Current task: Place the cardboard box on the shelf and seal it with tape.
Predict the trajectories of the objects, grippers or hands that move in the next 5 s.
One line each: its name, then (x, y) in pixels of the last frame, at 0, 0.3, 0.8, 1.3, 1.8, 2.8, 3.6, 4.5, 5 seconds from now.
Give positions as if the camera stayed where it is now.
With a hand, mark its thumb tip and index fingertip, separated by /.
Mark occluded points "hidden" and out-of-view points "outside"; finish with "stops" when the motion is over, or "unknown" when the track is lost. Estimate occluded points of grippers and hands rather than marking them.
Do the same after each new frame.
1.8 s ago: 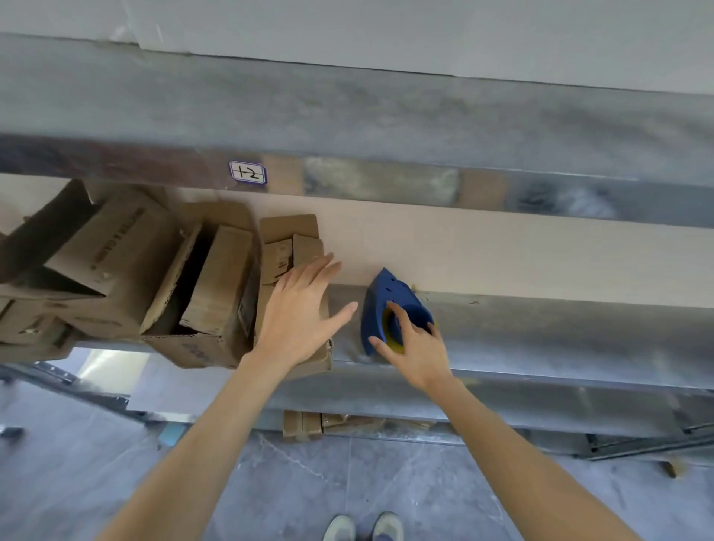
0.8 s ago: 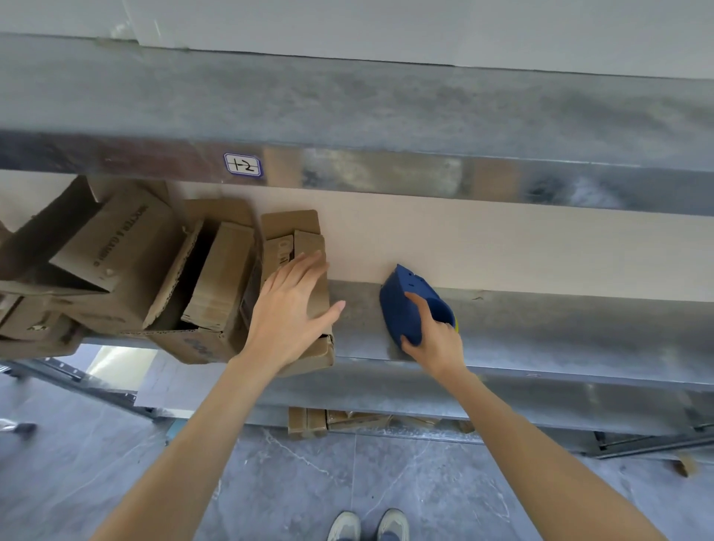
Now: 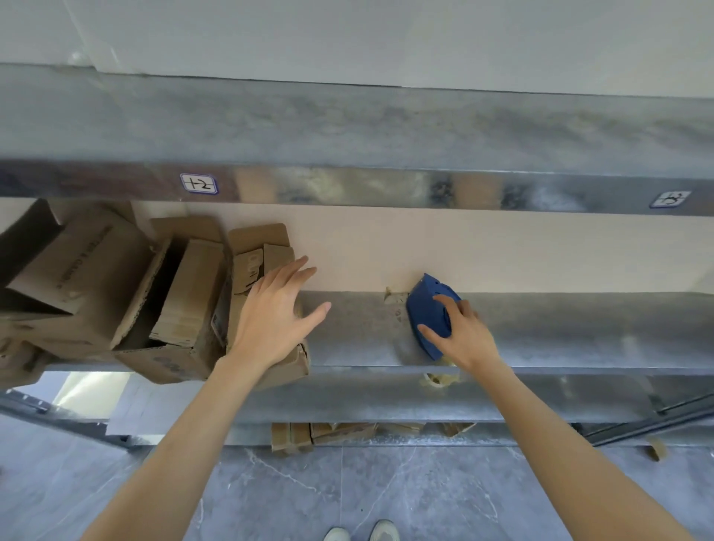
small cardboard box: (268, 308) (268, 308) (267, 310) (296, 316) (320, 321) (337, 314) (344, 311) (351, 309) (352, 307)
left hand: (328, 301)/(315, 272) (277, 305)/(259, 273) (271, 330)/(239, 295) (270, 351)/(274, 296) (269, 311)/(247, 265) (289, 284)/(260, 258) (295, 286)/(267, 258) (302, 299)/(277, 257) (313, 318)/(286, 260)
right hand: (423, 326)/(436, 297) (371, 294)/(375, 268) (281, 321)/(276, 288) (314, 327)/(317, 306) (346, 329)/(345, 307) (380, 280)/(371, 265) (388, 281)/(379, 266) (390, 278)/(381, 263) (382, 289)/(385, 260)

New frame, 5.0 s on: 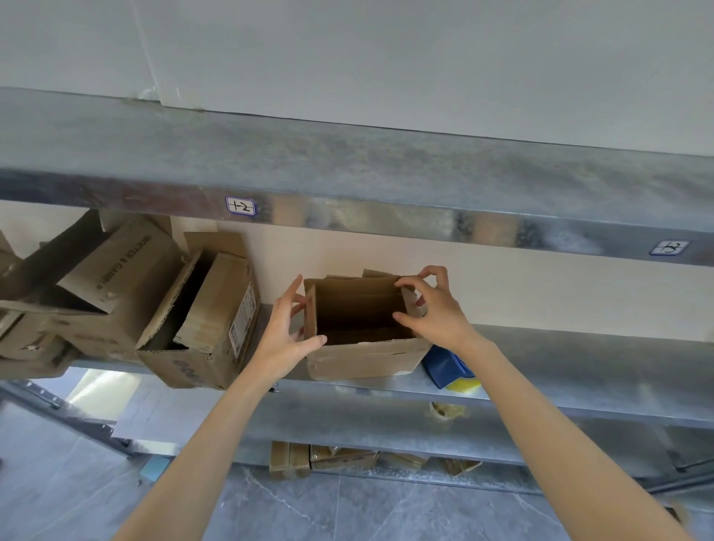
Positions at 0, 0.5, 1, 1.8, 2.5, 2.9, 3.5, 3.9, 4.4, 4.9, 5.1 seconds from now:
small cardboard box: (364, 329) (373, 336) (367, 335) (356, 329) (365, 327) (376, 326) (380, 323) (382, 323) (382, 324) (378, 331) (377, 337)
blue tape dispenser: (451, 364) (451, 364) (451, 364) (451, 364) (451, 364) (447, 342) (459, 341) (459, 340) (463, 343) (464, 304) (431, 295)
left hand: (326, 336)/(306, 279) (337, 334)/(316, 296) (324, 328)/(311, 293) (339, 326)/(340, 293) (377, 325)/(378, 304) (378, 324)/(381, 311) (379, 323)/(380, 309) (378, 322)/(380, 309) (379, 323)/(381, 309) (375, 327)/(379, 314) (377, 333)/(381, 317)
right hand: (394, 314)/(398, 286) (394, 318)/(403, 288) (397, 320)/(396, 306) (375, 322)/(367, 309) (386, 323)/(384, 312) (438, 309)/(435, 292) (435, 364)/(449, 326) (442, 363)/(446, 306) (438, 347)/(450, 304) (461, 315)/(471, 267) (434, 301)/(439, 253)

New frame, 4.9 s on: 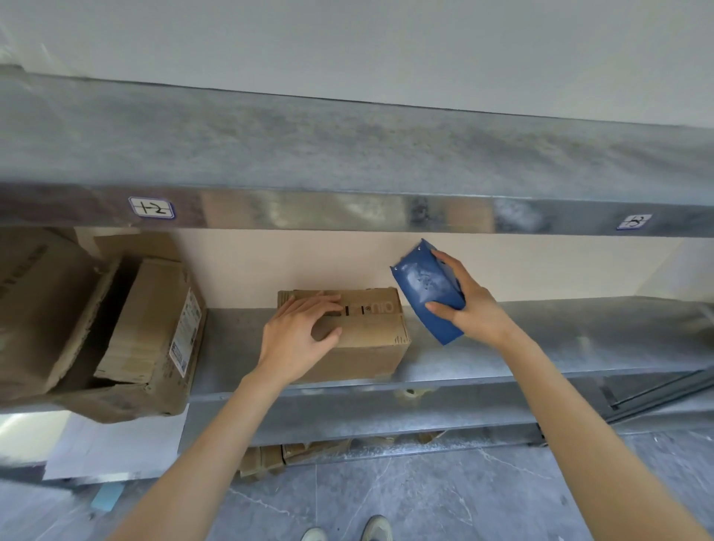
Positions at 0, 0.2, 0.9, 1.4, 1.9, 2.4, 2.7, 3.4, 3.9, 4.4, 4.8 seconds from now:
small cardboard box: (344, 335) (343, 342) (329, 346) (332, 344) (335, 349) (338, 364) stops
blue tape dispenser: (430, 291) (396, 288) (362, 308) (367, 308) (370, 306) (359, 314) (355, 325) (358, 322) stops
left hand: (339, 325)/(341, 309) (341, 331)/(344, 313) (329, 329)/(312, 294) (329, 329)/(317, 301) (329, 330)/(317, 301) (295, 291)/(302, 271) (298, 302)/(318, 277) (322, 320)/(335, 293) (340, 315)/(336, 286) (336, 308)/(323, 298) (335, 309)/(327, 291)
right hand: (427, 302)/(433, 251) (400, 292)/(401, 241) (365, 320)/(349, 273) (368, 324)/(348, 280) (354, 320)/(348, 276) (355, 332)/(332, 287) (352, 340)/(328, 294) (355, 338)/(339, 285) (354, 332)/(343, 280) (358, 327)/(353, 275) (357, 323)/(354, 275)

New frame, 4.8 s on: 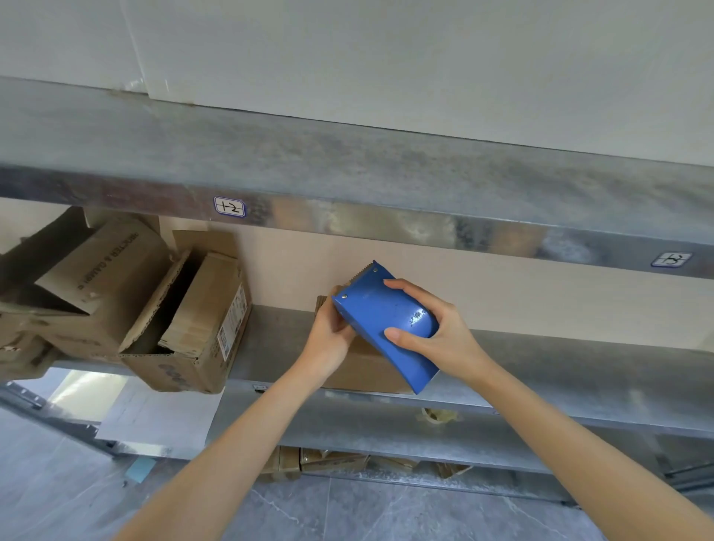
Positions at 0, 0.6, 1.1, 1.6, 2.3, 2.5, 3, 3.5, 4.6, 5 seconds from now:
blue tape dispenser: (388, 323) (391, 325) (390, 323) (388, 320) (390, 323) (390, 324) (392, 324) (390, 332) (407, 336) (437, 333)
left hand: (366, 315)/(361, 298) (363, 313)/(366, 297) (377, 319)/(365, 292) (369, 312)/(364, 287) (366, 310)/(368, 290) (363, 308)/(371, 292) (361, 301)/(368, 292) (352, 302)/(356, 300) (337, 315)/(357, 305) (322, 296)/(327, 289)
right hand: (385, 327)/(386, 283) (387, 331)/(388, 286) (387, 326)/(391, 282) (385, 323)/(391, 280) (386, 325)/(392, 281) (384, 328)/(393, 283) (390, 339)/(393, 286) (388, 351)/(380, 299) (399, 348)/(381, 304) (435, 344)/(411, 301)

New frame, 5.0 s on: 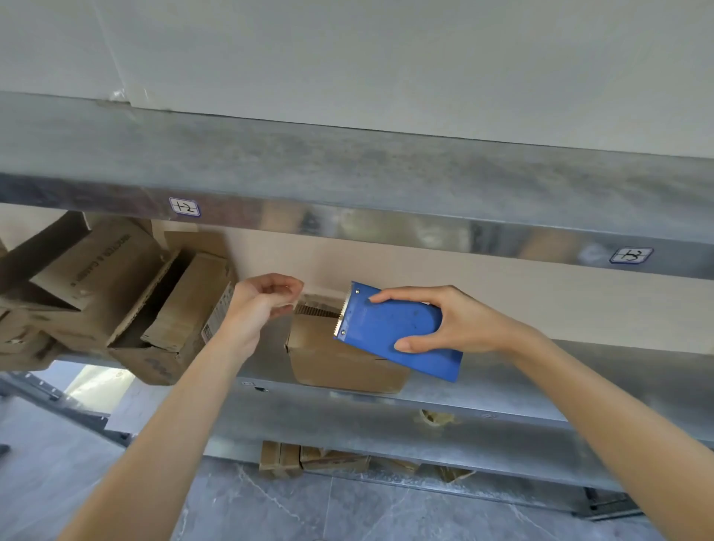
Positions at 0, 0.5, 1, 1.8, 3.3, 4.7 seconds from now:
blue tape dispenser: (398, 331) (424, 329) (447, 332) (446, 319) (450, 314) (440, 324)
left hand: (296, 294)/(298, 288) (277, 293)/(280, 287) (255, 286)/(259, 280) (259, 263)/(260, 259) (297, 330)/(277, 301) (296, 328)/(268, 297)
right hand: (396, 342)/(374, 299) (424, 341)/(402, 300) (443, 345)/(422, 306) (454, 348)/(422, 288) (444, 315)/(424, 283) (429, 314)/(410, 295)

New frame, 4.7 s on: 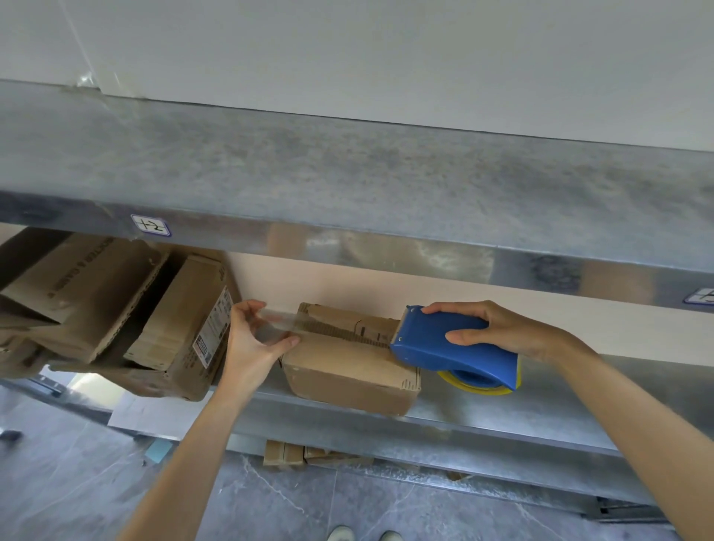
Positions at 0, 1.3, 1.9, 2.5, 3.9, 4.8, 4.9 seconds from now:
blue tape dispenser: (457, 348) (459, 352) (458, 351) (457, 354) (483, 352) (500, 370) (490, 369)
left hand: (296, 342)/(266, 308) (275, 294)/(272, 295) (275, 318)/(272, 319) (286, 328)/(291, 333) (366, 387)/(362, 314) stops
right hand: (445, 337)/(423, 312) (441, 343)/(418, 319) (441, 345)/(417, 320) (442, 349)/(420, 321) (469, 354)/(443, 319) (483, 373)/(457, 341) (472, 373)/(448, 341)

